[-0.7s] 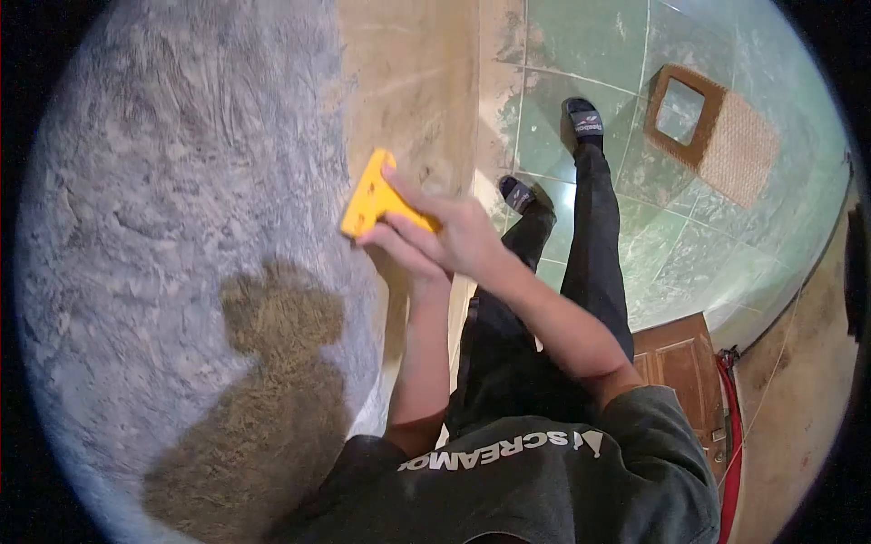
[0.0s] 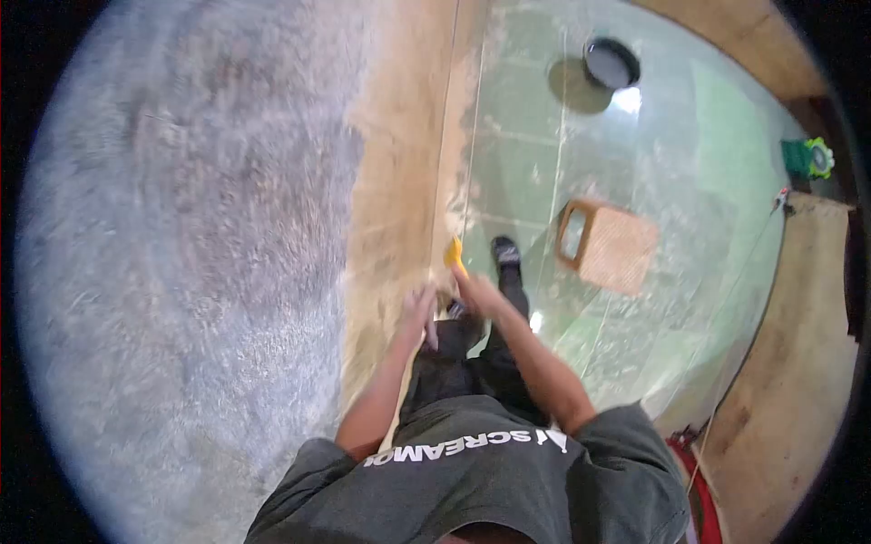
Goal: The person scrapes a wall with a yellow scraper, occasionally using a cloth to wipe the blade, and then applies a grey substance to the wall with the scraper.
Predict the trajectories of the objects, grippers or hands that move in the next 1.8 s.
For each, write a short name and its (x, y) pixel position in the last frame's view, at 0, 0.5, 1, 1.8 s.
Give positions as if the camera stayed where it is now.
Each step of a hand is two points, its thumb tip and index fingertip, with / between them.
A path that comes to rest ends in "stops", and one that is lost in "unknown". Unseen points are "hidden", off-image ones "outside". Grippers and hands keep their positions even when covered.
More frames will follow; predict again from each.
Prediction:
yellow scraper: (456, 257) (546, 187) outside outside
dirty grey-brown cloth: (431, 330) (480, 276) (484, 18) outside
left hand: (427, 289)/(426, 294) (485, 233)/(492, 231) (434, 10)/(435, 11) (433, 5)/(448, 8)
right hand: (451, 270)/(461, 295) (514, 218)/(513, 241) outside outside

